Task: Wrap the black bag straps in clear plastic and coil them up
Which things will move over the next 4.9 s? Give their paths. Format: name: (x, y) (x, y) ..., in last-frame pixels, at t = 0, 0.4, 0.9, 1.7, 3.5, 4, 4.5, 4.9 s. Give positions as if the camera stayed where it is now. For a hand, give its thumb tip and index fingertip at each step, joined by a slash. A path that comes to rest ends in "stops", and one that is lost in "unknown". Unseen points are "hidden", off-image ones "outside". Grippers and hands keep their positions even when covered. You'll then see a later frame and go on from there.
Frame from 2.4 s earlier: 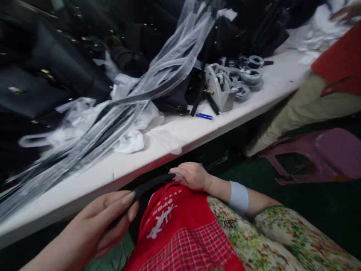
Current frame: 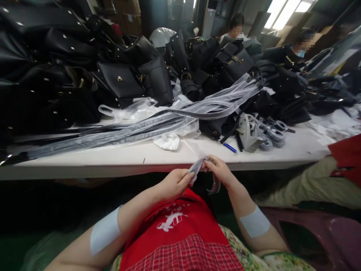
black strap in clear plastic sleeve: (198, 166) (197, 170) (189, 165) (196, 174) hidden (179, 160) (199, 177) (191, 183)
left hand: (197, 173)/(190, 186) (197, 168)/(194, 183) (185, 160)/(188, 164) (197, 156)/(195, 175) unknown
right hand: (205, 163)/(203, 162) (194, 167)/(189, 168) (197, 176)/(193, 183) (197, 182)/(192, 175) unknown

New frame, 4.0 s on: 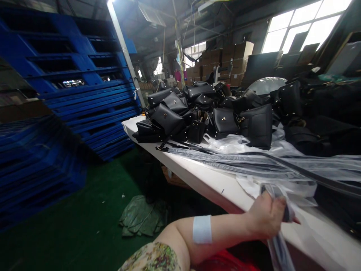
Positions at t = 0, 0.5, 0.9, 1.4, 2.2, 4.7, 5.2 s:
black strap in clear plastic sleeve: (278, 218) outside (292, 268) (311, 248) outside hidden hidden
left hand: (286, 196)/(298, 217) outside (309, 247)/outside (301, 225)/(306, 238) outside unknown

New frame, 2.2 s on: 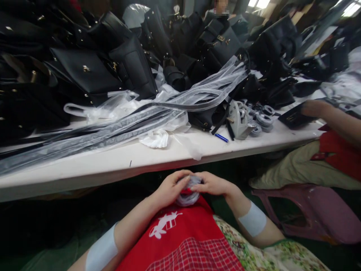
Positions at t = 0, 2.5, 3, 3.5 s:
black strap in clear plastic sleeve: (188, 192) hidden hidden (144, 181)
right hand: (189, 192)/(187, 188) (115, 147)/(120, 148) (117, 123)/(130, 121) (113, 118)/(116, 113)

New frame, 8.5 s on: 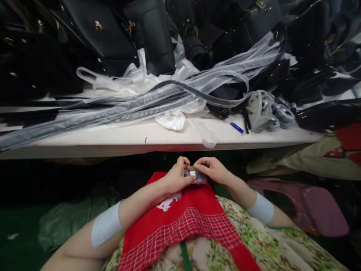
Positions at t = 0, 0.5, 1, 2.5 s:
black strap in clear plastic sleeve: (195, 178) (190, 182) (184, 186) hidden
left hand: (197, 178)/(190, 166) (199, 181)/(196, 177) (191, 179)/(194, 176) unknown
right hand: (195, 168)/(193, 170) (193, 170)/(192, 174) (195, 175)/(190, 176) (258, 134)/(254, 137)

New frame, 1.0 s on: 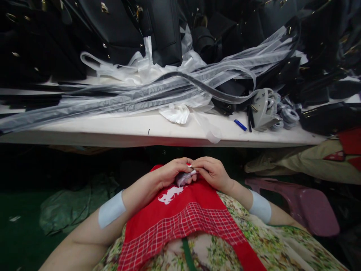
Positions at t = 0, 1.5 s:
right hand: (198, 168)/(192, 168) (262, 131)/(258, 135)

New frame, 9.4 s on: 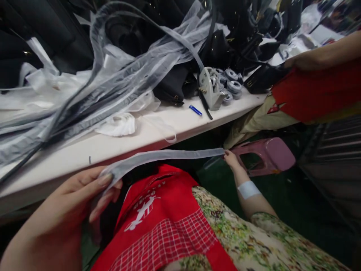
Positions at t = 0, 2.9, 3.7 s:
black strap in clear plastic sleeve: (158, 156) (162, 182) (171, 182)
right hand: (223, 154)/(221, 150) (159, 174)/(165, 176) (162, 167)/(167, 171)

